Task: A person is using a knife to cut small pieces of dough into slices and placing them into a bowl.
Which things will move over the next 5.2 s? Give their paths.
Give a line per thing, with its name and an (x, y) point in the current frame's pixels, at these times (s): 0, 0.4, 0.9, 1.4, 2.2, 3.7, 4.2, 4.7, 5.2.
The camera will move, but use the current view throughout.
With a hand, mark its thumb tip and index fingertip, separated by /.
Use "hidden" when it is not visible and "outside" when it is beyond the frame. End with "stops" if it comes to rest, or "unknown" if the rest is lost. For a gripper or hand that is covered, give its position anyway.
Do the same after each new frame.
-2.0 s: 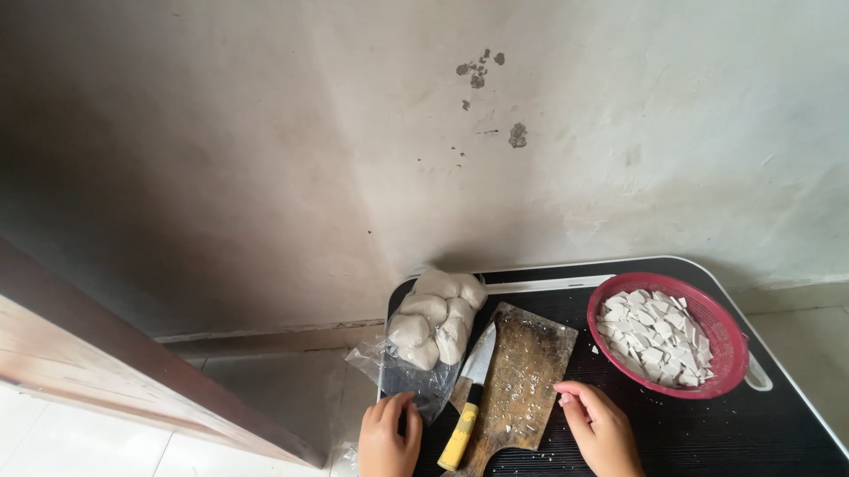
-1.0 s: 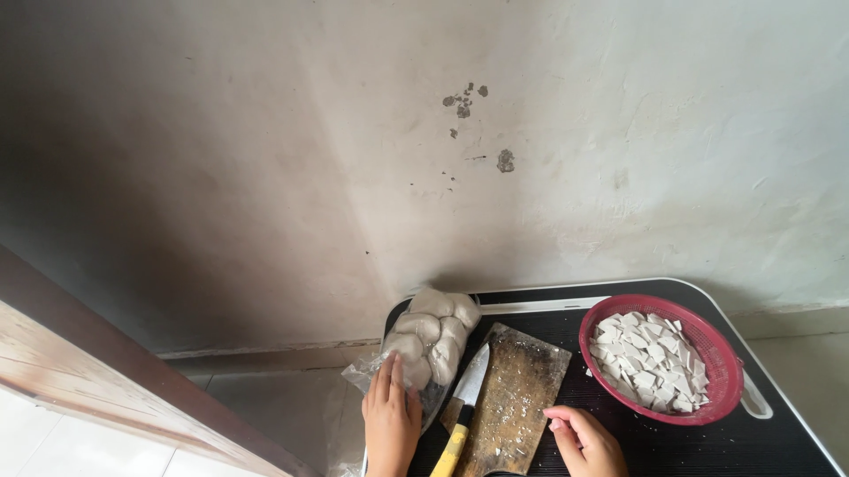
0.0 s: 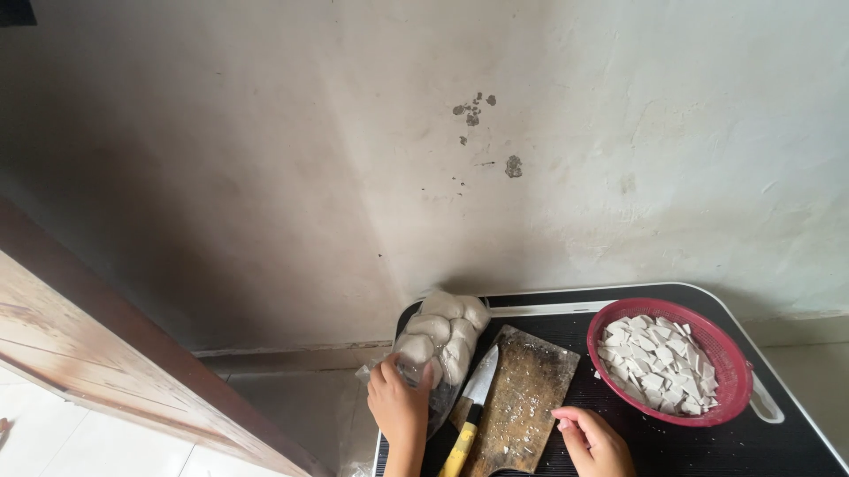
knife with yellow and black handle: (474, 413) (474, 413) (474, 413) (474, 413) (474, 413) (474, 413) (474, 413) (472, 414) (529, 401)
white dough lump: (424, 371) (424, 371) (424, 371) (424, 371) (423, 371) (404, 390) (408, 402) (424, 406) (461, 418)
left hand: (431, 367)/(396, 359) (438, 362)/(395, 360) (436, 358)/(394, 358) (429, 360)/(392, 358) (437, 355)/(382, 342) (412, 404)/(382, 384) (419, 415)/(389, 391) (431, 421)/(403, 392) (469, 436)/(447, 400)
right hand: (567, 424)/(554, 416) (565, 424)/(554, 417) (564, 425)/(552, 418) (563, 425)/(552, 419) (564, 425)/(552, 421) (564, 427)/(553, 419) (469, 449)/(466, 434) (448, 446)/(460, 429) (527, 442)/(529, 426)

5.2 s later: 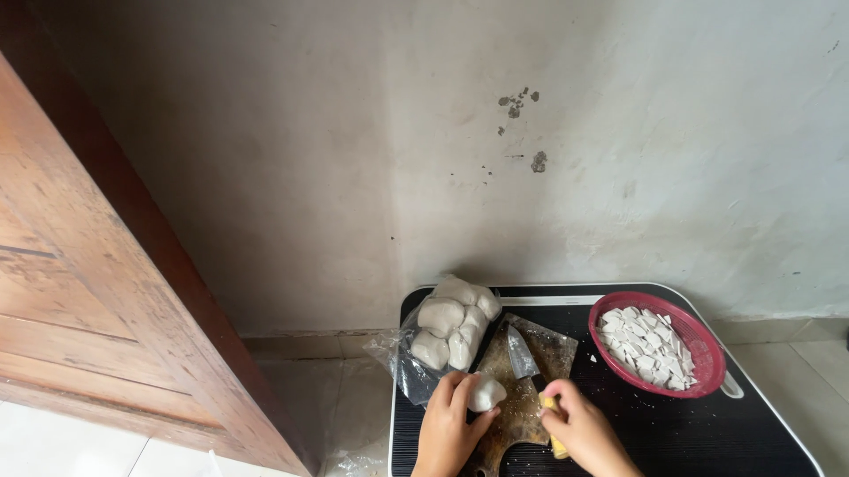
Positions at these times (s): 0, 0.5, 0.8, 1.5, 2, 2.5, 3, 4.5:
knife with yellow and black handle: (537, 382) (574, 386) (569, 392) (563, 399) (561, 410) (555, 412) (553, 413) (547, 414)
white dough lump: (484, 394) (517, 373) (512, 378) stops
left hand: (496, 410)/(476, 375) (526, 387)/(511, 348) (515, 394)/(501, 359) stops
right hand: (546, 416)/(546, 401) (577, 419)/(567, 403) (575, 406)/(564, 397) (572, 404)/(552, 404) (575, 409)/(555, 417) (571, 413)/(549, 419) (567, 414)/(548, 424) (556, 419)/(552, 435)

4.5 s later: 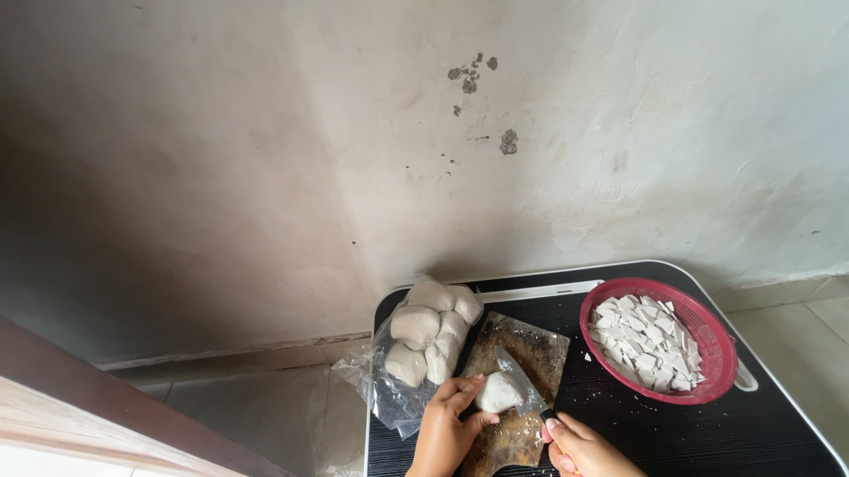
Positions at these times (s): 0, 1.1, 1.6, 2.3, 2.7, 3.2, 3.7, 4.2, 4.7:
knife with yellow and black handle: (543, 411) (534, 415) (530, 418) (528, 421) (526, 422) stops
right hand: (549, 423)/(546, 441) (539, 431)/(538, 446) (536, 432)/(537, 451) (532, 436)/(532, 453) (529, 441)/(528, 450) unknown

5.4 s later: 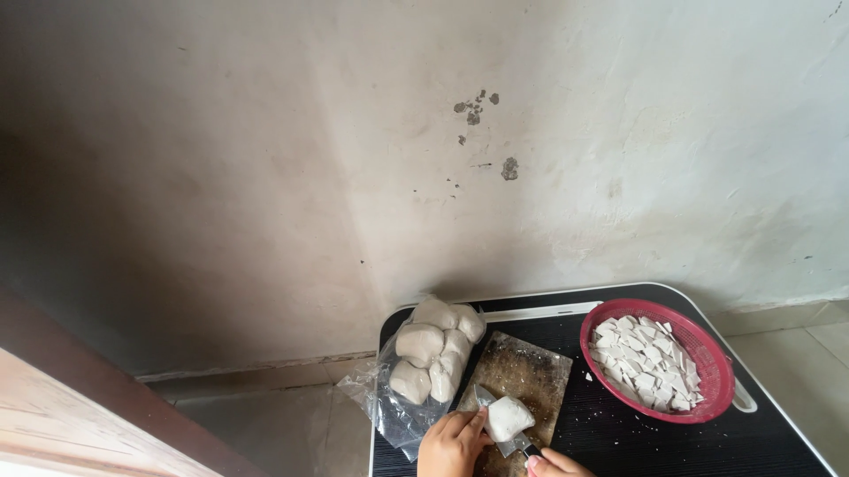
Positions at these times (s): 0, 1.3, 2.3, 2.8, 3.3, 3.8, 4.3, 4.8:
knife with yellow and black handle: hidden (530, 449) (529, 449) (531, 453) (560, 407) (539, 390) (538, 368) (563, 382)
white dough lump: (507, 419) (512, 421) (513, 422) (512, 423) (483, 410) (491, 437) (522, 431) (517, 424)
white dough slice: hidden hidden hidden hidden (515, 426) (524, 418) (539, 384) (550, 393)
left hand: (494, 432)/(483, 408) (503, 438)/(487, 417) (503, 442)/(485, 419) (524, 449)/(494, 396) (497, 431)/(466, 392) (500, 460)/(478, 413) (498, 436)/(520, 408) (532, 455)/(499, 397)

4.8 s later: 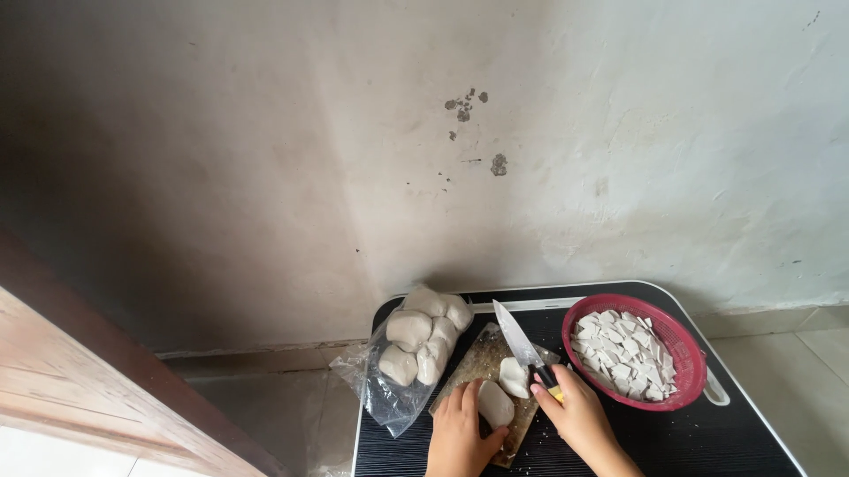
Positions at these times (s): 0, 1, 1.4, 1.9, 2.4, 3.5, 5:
knife with yellow and black handle: (540, 367) (522, 411) (522, 413) (522, 418) stops
left hand: (506, 433)/(477, 378) (491, 425)/(480, 386) (479, 363)/(478, 347) (531, 337)/(530, 326) (530, 337)/(532, 329) (528, 338)/(532, 333) (525, 340)/(530, 337)
right hand: (535, 388)/(544, 373) (529, 434)/(540, 427) (528, 437)/(541, 432) (529, 441)/(546, 439) stops

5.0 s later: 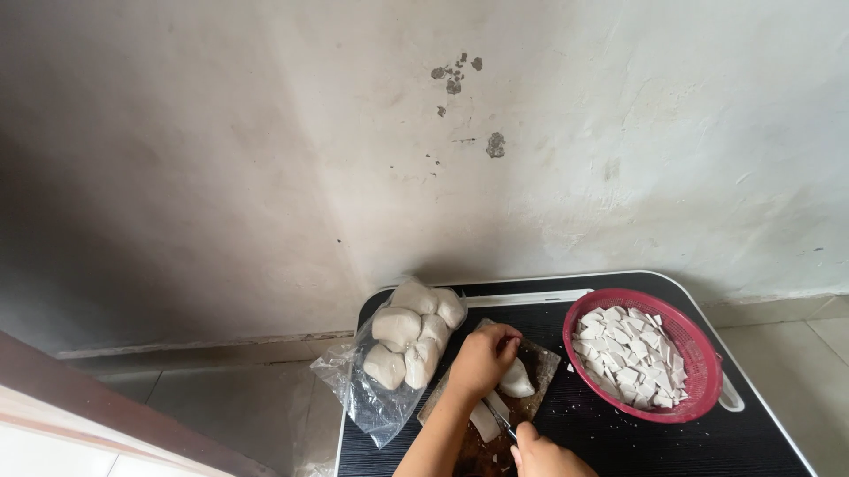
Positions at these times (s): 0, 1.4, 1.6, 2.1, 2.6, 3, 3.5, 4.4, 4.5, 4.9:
knife with yellow and black handle: (505, 425) (524, 418) (520, 421) (533, 404) (538, 401) (527, 414) (525, 415) (524, 423) stops
white dough lump: (487, 417) (482, 414) (481, 415) (456, 413) (446, 407) stops
white dough slice: (516, 379) (516, 379) (516, 379) (516, 379) (510, 380) (505, 401) (513, 410) stops
left hand: (515, 343)/(521, 339) (505, 439)/(468, 376) (504, 434)/(470, 376) (478, 432)/(456, 375) (513, 399)/(495, 357) (517, 429)/(487, 378) (486, 368)/(476, 339) (536, 335)/(542, 313) (535, 335)/(541, 312) (529, 335)/(536, 309)
right hand: (514, 453)/(530, 450) (532, 441)/(550, 443) (526, 444)/(543, 444) (536, 430)/(548, 420) (543, 432)/(553, 413) (534, 444)/(544, 422) (534, 448)/(543, 428) (527, 452)/(542, 450) stops

